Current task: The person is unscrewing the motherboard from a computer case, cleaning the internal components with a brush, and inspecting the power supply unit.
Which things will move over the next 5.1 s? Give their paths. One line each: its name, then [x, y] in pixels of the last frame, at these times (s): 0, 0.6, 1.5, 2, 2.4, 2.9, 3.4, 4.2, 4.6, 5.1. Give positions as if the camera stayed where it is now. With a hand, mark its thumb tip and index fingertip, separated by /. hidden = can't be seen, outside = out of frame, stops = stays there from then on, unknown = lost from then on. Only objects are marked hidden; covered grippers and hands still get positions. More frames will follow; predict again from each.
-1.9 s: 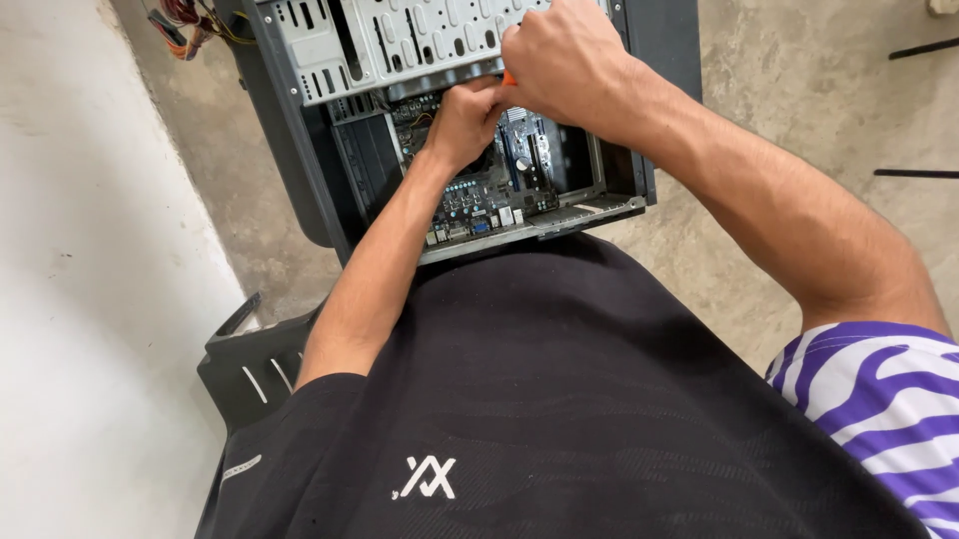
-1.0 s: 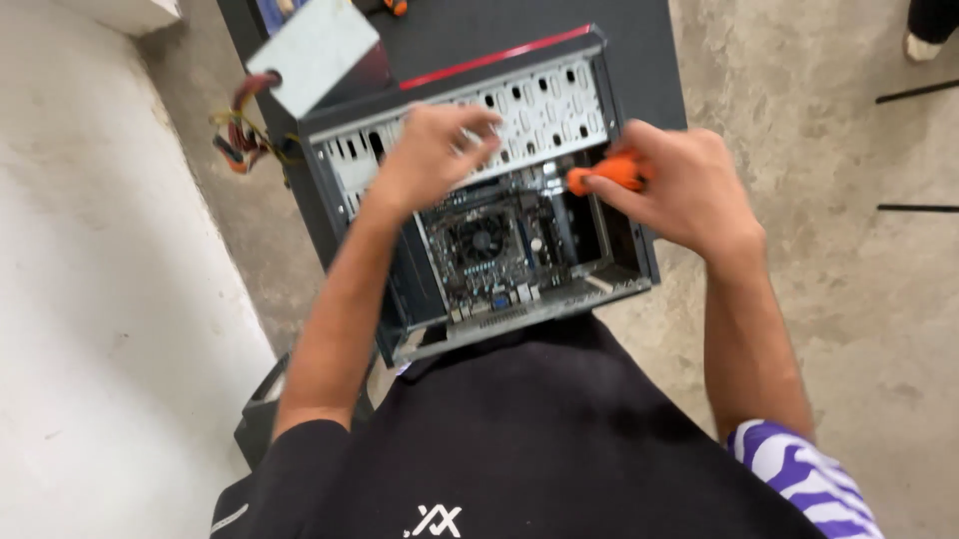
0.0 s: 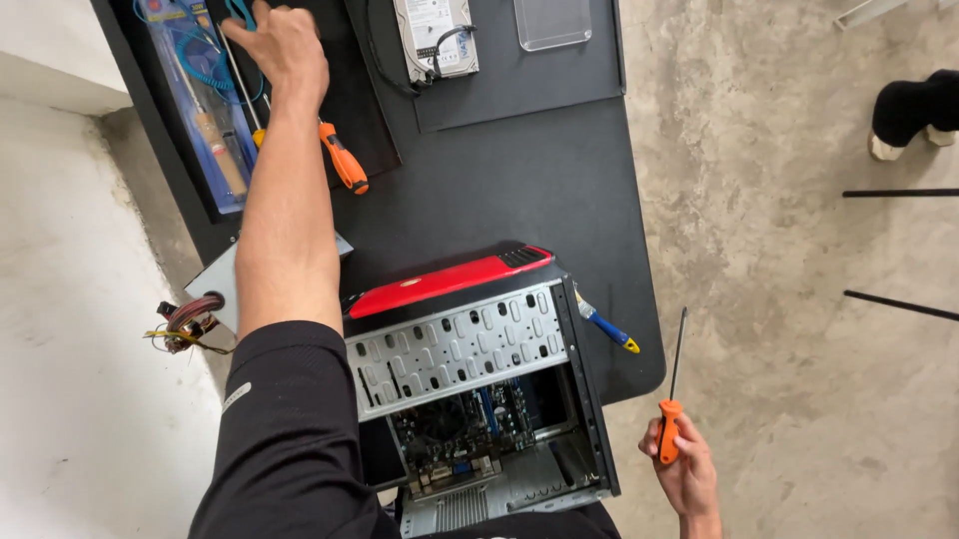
orange-handled screwdriver: [670, 410] [634, 446] outside outside outside outside outside outside outside outside
left hand: [299, 69]/[306, 41] [458, 286]/[468, 292] outside outside/[485, 534] [485, 514]/[493, 510] [450, 500]/[457, 484] [410, 498]/[416, 494] [393, 485]/[388, 496] [397, 494]/[396, 500] [400, 502]/[400, 499]
right hand: [676, 435]/[658, 409] [648, 479]/[633, 433] outside outside outside outside outside outside outside outside

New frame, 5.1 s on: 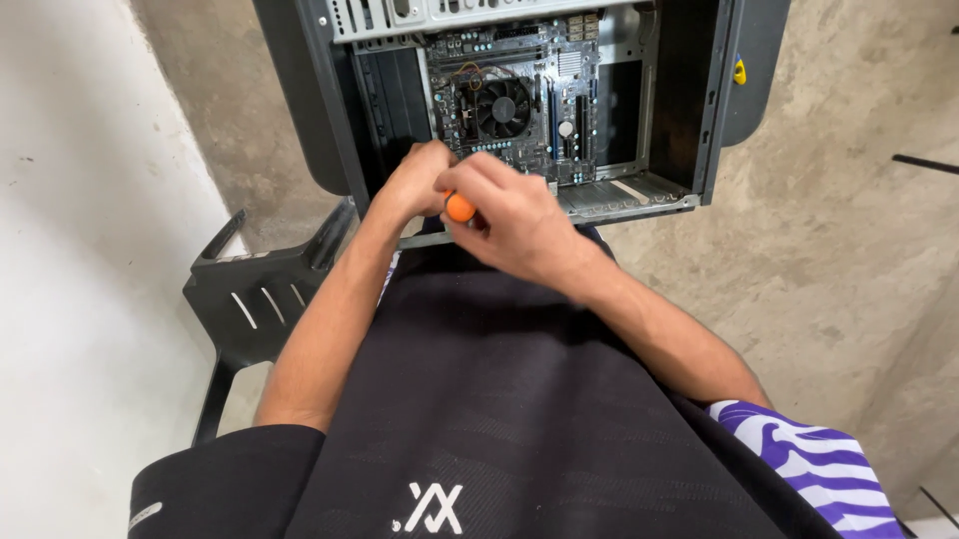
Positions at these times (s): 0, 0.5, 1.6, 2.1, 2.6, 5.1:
orange-handled screwdriver: [458, 207] [469, 151] [465, 172] [450, 207] [438, 215] [448, 216]
left hand: [447, 195]/[446, 195] [432, 174]/[441, 177] [441, 175]/[443, 174] [449, 184]/[444, 193] [455, 199]/[448, 197] [447, 241]/[441, 249]
right hand: [452, 209]/[441, 188] [457, 169]/[452, 149] [451, 190]/[452, 169] [458, 208]/[453, 203] [440, 218]/[455, 202] [446, 221]/[480, 209]

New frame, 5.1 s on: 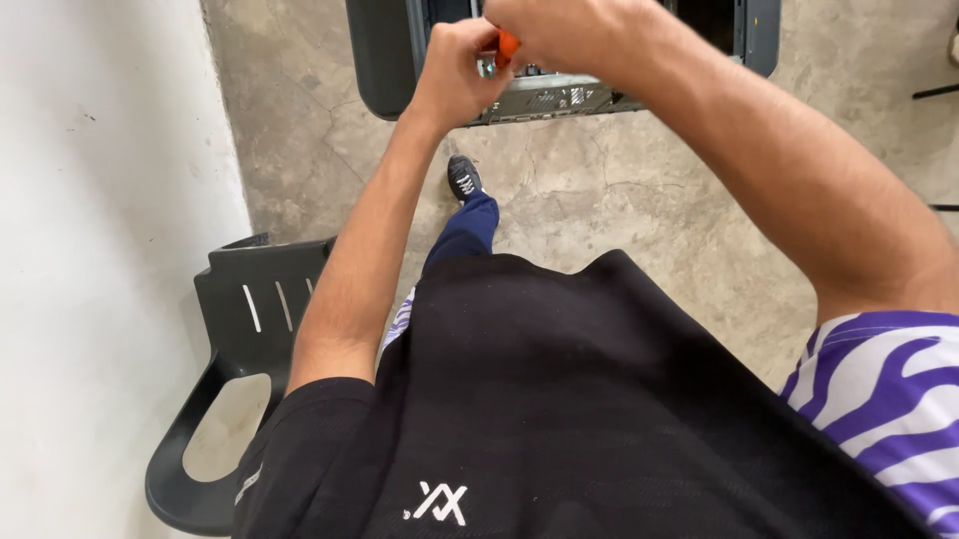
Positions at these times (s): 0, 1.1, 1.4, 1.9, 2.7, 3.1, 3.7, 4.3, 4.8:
orange-handled screwdriver: [505, 48] [496, 44] [501, 45] [508, 42] outside hidden hidden hidden hidden
left hand: [504, 64]/[499, 62] [507, 59]/[507, 48] [517, 50]/[509, 48] [519, 46]/[512, 6] [493, 41]/[485, 34] [504, 56]/[497, 36] [514, 32]/outside [514, 48]/outside [512, 36]/outside
right hand: [502, 54]/[536, 38] [496, 59]/[523, 31] [528, 42]/[508, 15] [509, 52]/[510, 35] [497, 40]/[473, 12] [494, 66]/[498, 15] [505, 19]/[505, 12] [502, 41]/[515, 36] [508, 14]/[501, 14]

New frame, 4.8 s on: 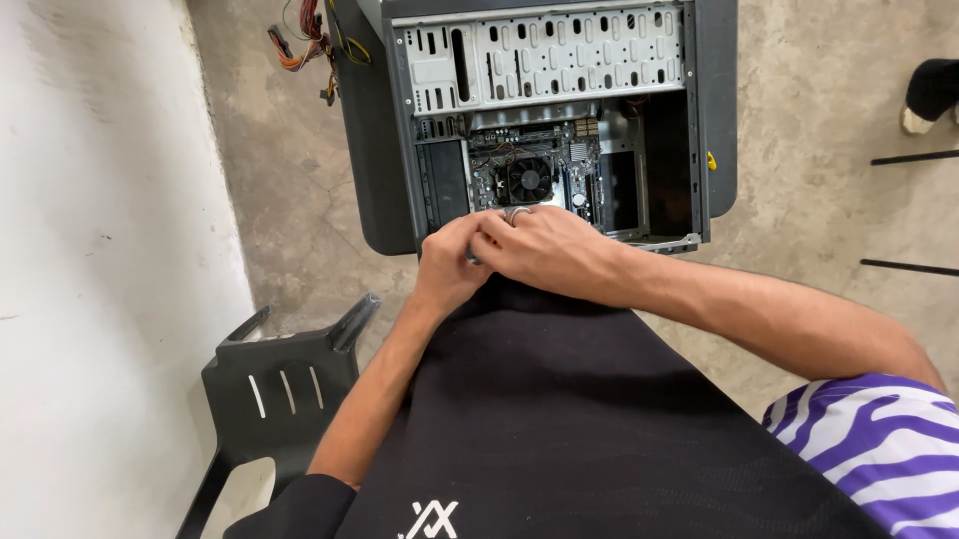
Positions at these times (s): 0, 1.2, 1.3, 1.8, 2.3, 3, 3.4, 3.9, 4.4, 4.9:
orange-handled screwdriver: hidden hidden hidden hidden [501, 242] [785, 104] [704, 87] [703, 81] [704, 81] [711, 97]
left hand: [502, 242]/[503, 213] [502, 254]/[488, 240] [498, 249]/[488, 238] [497, 251]/[498, 232] [504, 244]/[504, 233] [464, 220]/[464, 220] [467, 225]/[473, 230] [467, 222]/[467, 223] [469, 215]/[466, 221] [463, 179]/[471, 190]
right hand: [499, 242]/[493, 239] [496, 263]/[497, 233] [496, 248]/[491, 232] [497, 242]/[514, 232] [496, 253]/[518, 226] [791, 135]/[797, 152] [708, 111]/[721, 119] [693, 100]/[714, 108] [702, 102]/[719, 90] [610, 161]/[617, 147]

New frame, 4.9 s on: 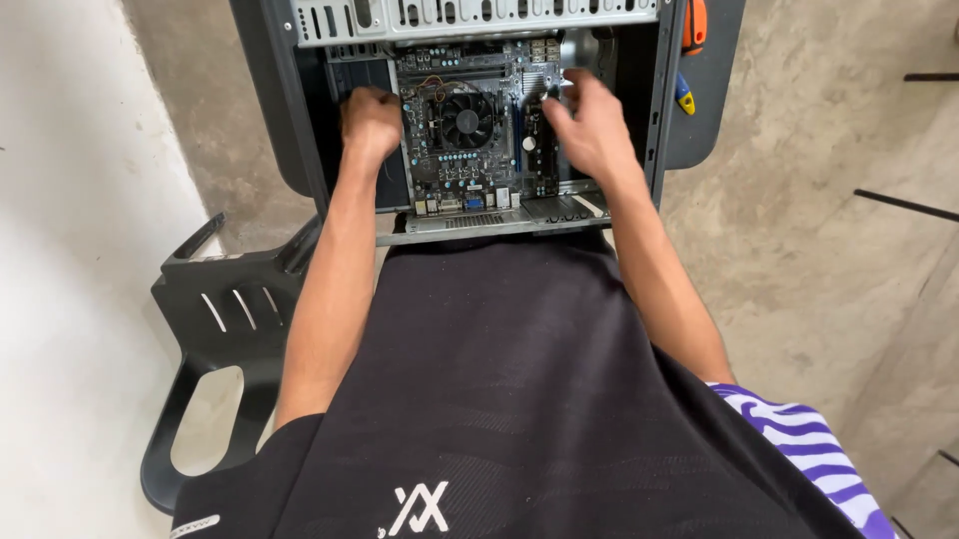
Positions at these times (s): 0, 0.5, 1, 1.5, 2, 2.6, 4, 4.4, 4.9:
left hand: [387, 105]/[398, 119] [397, 102]/[405, 110] [399, 106]/[408, 112] [394, 124]/[406, 116] [404, 108]/[414, 123] [414, 107]/[399, 107] [424, 205]/[424, 182] [420, 206]/[423, 191] [469, 282]/[479, 262]
right hand: [552, 105]/[565, 83] [541, 132]/[570, 96] [551, 136]/[563, 103] [551, 139]/[566, 103] [549, 144]/[570, 101] [564, 91]/[562, 58] [576, 45]/[587, 17] [562, 57]/[581, 29] [551, 66]/[558, 44]

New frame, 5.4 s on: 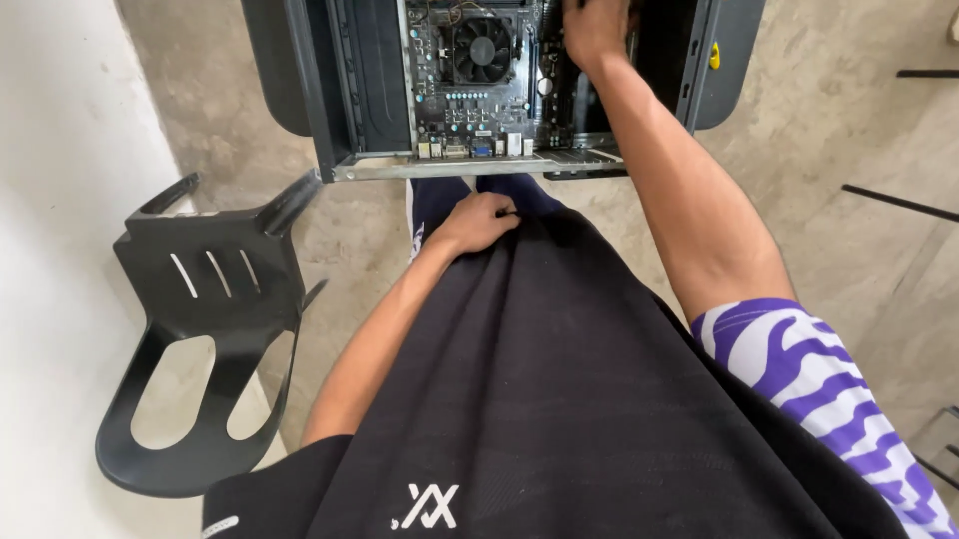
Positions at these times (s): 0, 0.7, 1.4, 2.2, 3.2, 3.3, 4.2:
blue and yellow paintbrush: [710, 51] [710, 51] [710, 74] [710, 97] outside outside outside
open computer case: [502, 45] [502, 45] outside outside outside outside outside
left hand: [517, 219]/[507, 228] [441, 228]/[456, 211] [334, 51]/outside [770, 22]/outside outside outside outside
right hand: outside [576, 36]/[586, 0] [684, 51]/outside [714, 127]/[708, 123] outside outside outside

